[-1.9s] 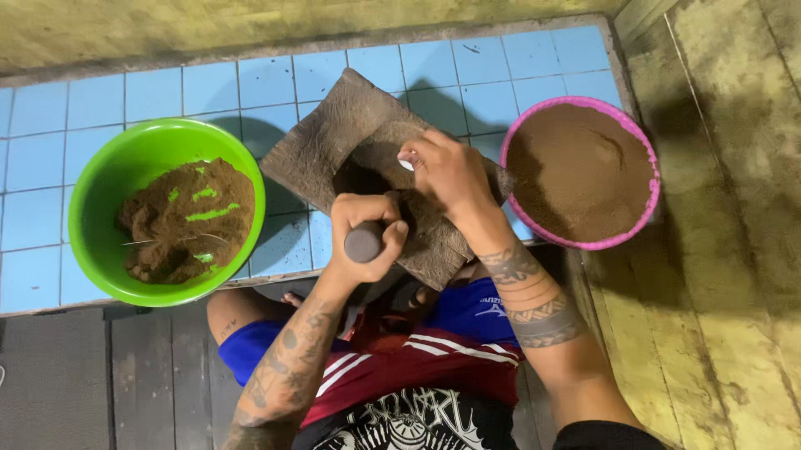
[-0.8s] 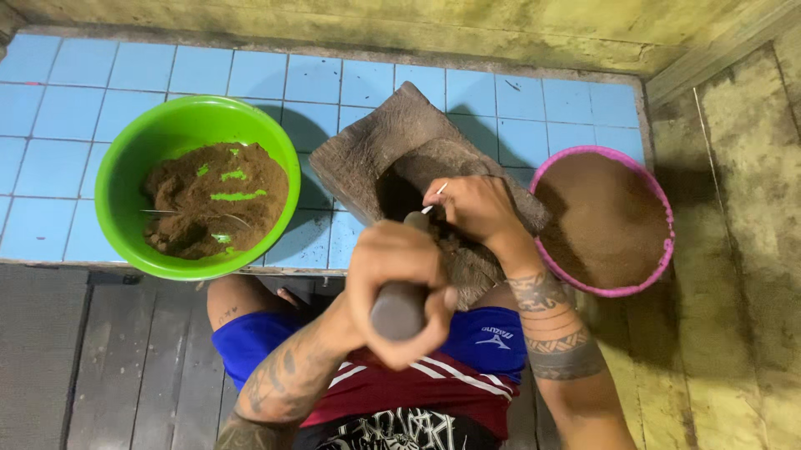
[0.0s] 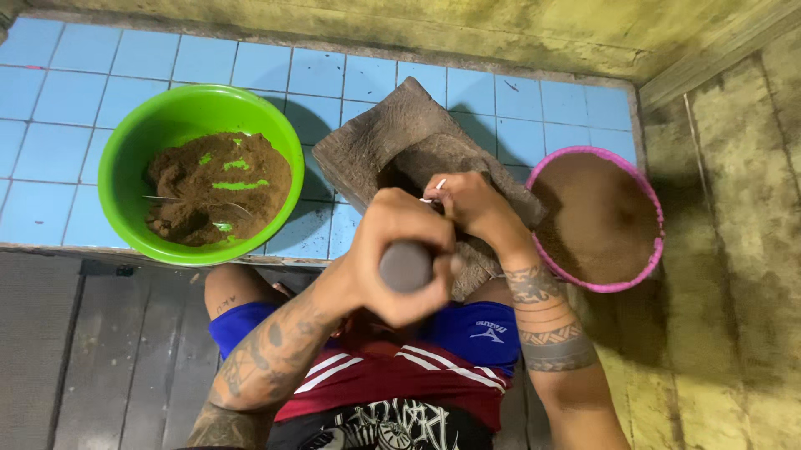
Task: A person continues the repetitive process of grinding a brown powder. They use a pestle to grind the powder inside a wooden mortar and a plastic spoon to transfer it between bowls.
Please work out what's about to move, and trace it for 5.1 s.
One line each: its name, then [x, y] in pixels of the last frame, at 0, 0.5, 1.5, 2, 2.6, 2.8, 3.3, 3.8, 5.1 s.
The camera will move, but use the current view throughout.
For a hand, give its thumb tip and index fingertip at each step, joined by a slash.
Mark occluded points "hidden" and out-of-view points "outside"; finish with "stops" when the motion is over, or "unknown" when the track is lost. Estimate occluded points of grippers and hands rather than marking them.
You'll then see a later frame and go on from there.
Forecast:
dark wooden pestle: [408, 254] [395, 196] [400, 232] [403, 225] [388, 166] [404, 144] [388, 131] [383, 139] [383, 152]
white plastic spoon: [434, 193] [442, 159] [427, 162] [433, 182] [436, 190] [446, 195] [422, 208] [418, 196] [467, 191]
left hand: [456, 262]/[434, 279] [427, 191]/[411, 207] [436, 230]/[415, 243] [435, 229]/[415, 243] [417, 149]/[409, 176] [433, 118]/[420, 152] [405, 94]/[387, 114] [407, 115]/[399, 137] [400, 117]/[388, 136]
right hand: [428, 188]/[420, 197] [456, 162]/[438, 163] [448, 168]/[423, 168] [442, 184]/[436, 189] [442, 192]/[439, 198] [442, 191]/[454, 203] [412, 211]/[418, 231] [417, 198]/[407, 206] [467, 178]/[464, 193]

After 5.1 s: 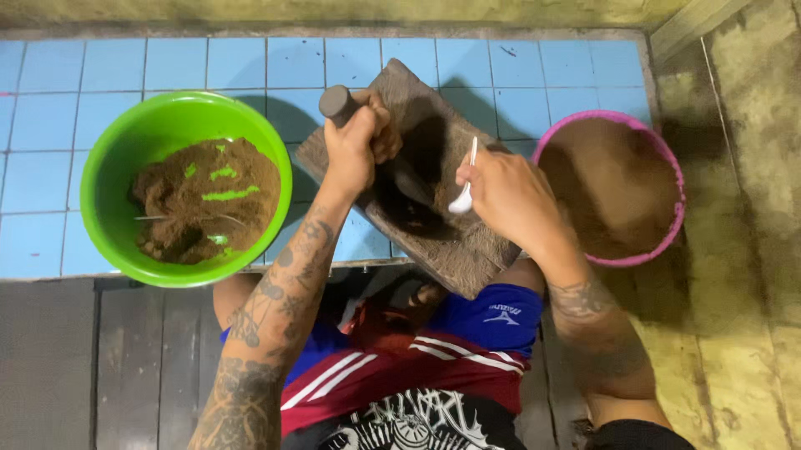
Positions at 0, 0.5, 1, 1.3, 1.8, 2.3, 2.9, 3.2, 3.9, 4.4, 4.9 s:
dark wooden pestle: [373, 153] [373, 155] [378, 232] [425, 243] [415, 254] [424, 237] [407, 234] [408, 237] [405, 239] [414, 289] [419, 242]
white plastic spoon: [468, 183] [447, 168] [446, 172] [462, 168] [437, 185] [412, 148] [427, 165] [433, 148] [433, 160] [434, 168] [445, 151]
left hand: [387, 111]/[376, 134] [376, 117]/[364, 138] [392, 219]/[386, 243] [465, 255]/[448, 282] [450, 253]/[428, 278] [456, 249]/[436, 261] [436, 248]/[417, 261] [438, 252]/[417, 263] [438, 249]/[415, 263] [458, 296]/[435, 328] [451, 245]/[433, 264]
right hand: [467, 168]/[466, 185] [453, 149]/[448, 169] [442, 163]/[443, 171] [464, 142]/[456, 165] [447, 193]/[431, 199] [420, 143]/[405, 156] [433, 169]/[431, 183] [451, 148]/[429, 163] [450, 181]/[428, 185] [433, 165]/[427, 170] [446, 145]/[442, 151]

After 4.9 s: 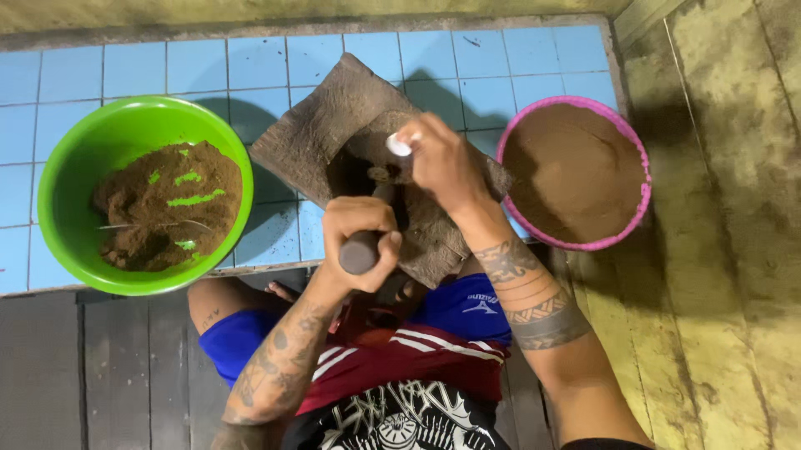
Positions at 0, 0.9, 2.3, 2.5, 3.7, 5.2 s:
dark wooden pestle: [368, 233] [349, 254] [363, 250] [340, 296] [365, 246] [372, 237]
white plastic spoon: [404, 143] [388, 172] [391, 168] [390, 173] [394, 155] [396, 148]
left hand: [398, 233]/[384, 253] [388, 266]/[367, 294] [396, 264]/[381, 280] [389, 329]/[358, 339] [399, 250]/[385, 267] [405, 240]/[389, 253]
right hand: [404, 137]/[401, 143] [381, 174]/[375, 187] [394, 177]/[398, 173] [398, 163]/[386, 175] [392, 155]/[382, 158] [400, 147]/[384, 147]

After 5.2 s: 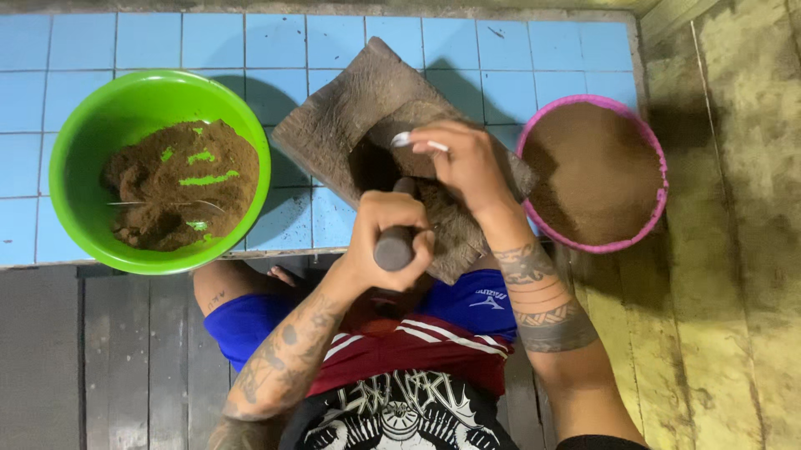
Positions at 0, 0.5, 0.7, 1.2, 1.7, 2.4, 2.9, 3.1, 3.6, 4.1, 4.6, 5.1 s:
dark wooden pestle: [397, 231] [391, 235] [385, 233] [379, 255] [354, 252] [351, 255] [363, 222] [373, 242] [380, 226] [387, 257] [386, 269] [386, 234]
white plastic spoon: [418, 141] [418, 145] [425, 149] [427, 147] [420, 172] [415, 173] [419, 146] [408, 170] [412, 144] [410, 166] [408, 156] [426, 134]
left hand: [431, 237]/[413, 249] [436, 247]/[411, 261] [418, 235]/[395, 253] [420, 262]/[397, 286] [394, 239]/[384, 273] [393, 244]/[378, 282] [392, 217]/[377, 239] [408, 241]/[388, 264] [412, 223]/[396, 247] [430, 301]/[410, 320] [432, 295]/[411, 316] [419, 243]/[400, 254]
right hand: [421, 141]/[405, 139] [417, 130]/[414, 146] [416, 139]/[424, 145] [424, 133]/[426, 143] [408, 159]/[433, 178] [411, 176]/[408, 186] [418, 143]/[412, 151] [399, 169]/[397, 184] [416, 136]/[408, 144] [403, 156]/[400, 173] [409, 151]/[401, 161] [422, 142]/[434, 150]

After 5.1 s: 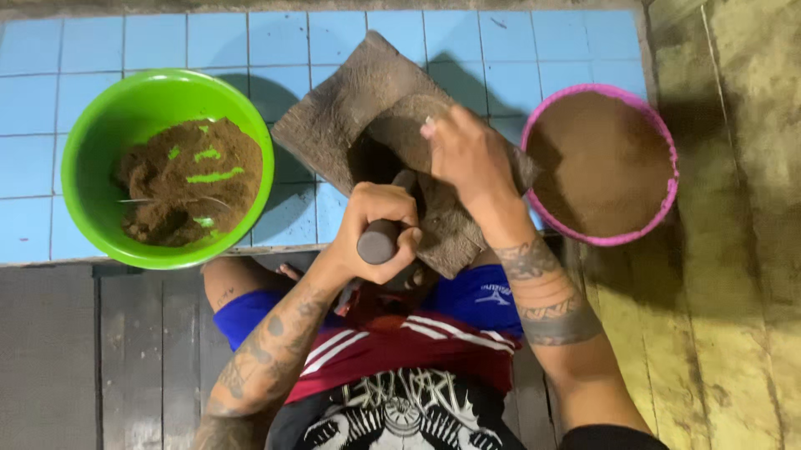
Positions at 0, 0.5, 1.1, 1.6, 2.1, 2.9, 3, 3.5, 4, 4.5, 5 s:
dark wooden pestle: [387, 225] [386, 219] [403, 251] [399, 237] [388, 253] [389, 242] [398, 206] [365, 281] [361, 231] [360, 195] [337, 202]
white plastic spoon: [428, 125] [421, 158] [409, 165] [422, 135] [409, 160] [417, 156] [417, 142] [407, 171] [408, 151] [411, 143] [442, 144]
left hand: [420, 233]/[401, 245] [420, 223]/[402, 237] [447, 253]/[431, 272] [433, 228]/[416, 242] [429, 267]/[410, 282] [432, 250]/[410, 268] [424, 209]/[411, 222] [431, 283]/[402, 311] [396, 223]/[387, 248] [390, 188]/[380, 206] [355, 191]/[348, 219]
right hand: [424, 132]/[436, 141] [411, 142]/[418, 150] [407, 163]/[403, 173] [423, 131]/[417, 128] [406, 148]/[402, 159] [409, 144]/[407, 156] [415, 129]/[411, 138] [393, 166]/[397, 181] [406, 145]/[402, 148] [415, 140]/[407, 145] [437, 134]/[435, 144]

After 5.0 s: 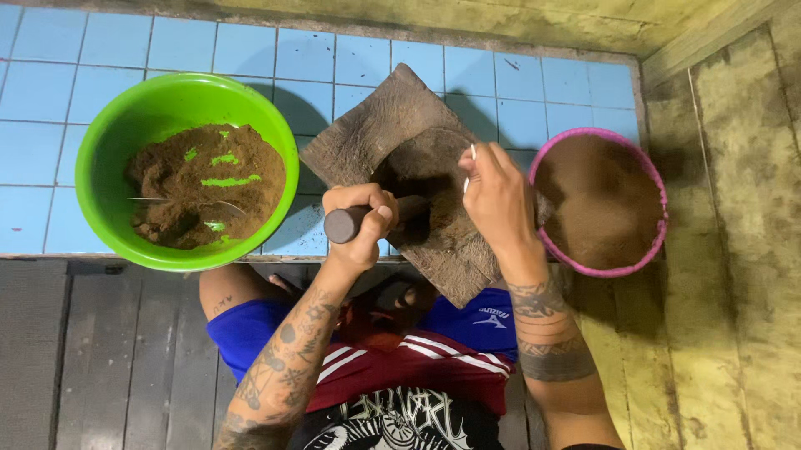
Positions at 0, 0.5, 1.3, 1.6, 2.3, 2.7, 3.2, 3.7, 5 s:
dark wooden pestle: [374, 216] [370, 221] [369, 224] [375, 227] [413, 217] [402, 230] [423, 209] [452, 279] [410, 245]
white plastic spoon: [469, 170] [429, 192] [426, 188] [437, 178] [456, 163] [438, 180] [447, 164] [441, 177] [428, 178]
left hand: [393, 208]/[382, 234] [392, 213]/[380, 239] [380, 220]/[370, 242] [383, 224]/[377, 243] [440, 207]/[424, 231] [430, 225]/[410, 250] [453, 201]/[437, 219] [502, 289]/[475, 303] [445, 239]/[434, 257]
right hand: [466, 161]/[463, 169] [447, 188]/[424, 193] [441, 189]/[415, 192] [435, 169]/[432, 175] [459, 147]/[452, 154] [443, 184]/[423, 183] [460, 164]/[445, 166] [434, 164]/[428, 176] [429, 178]/[412, 178]

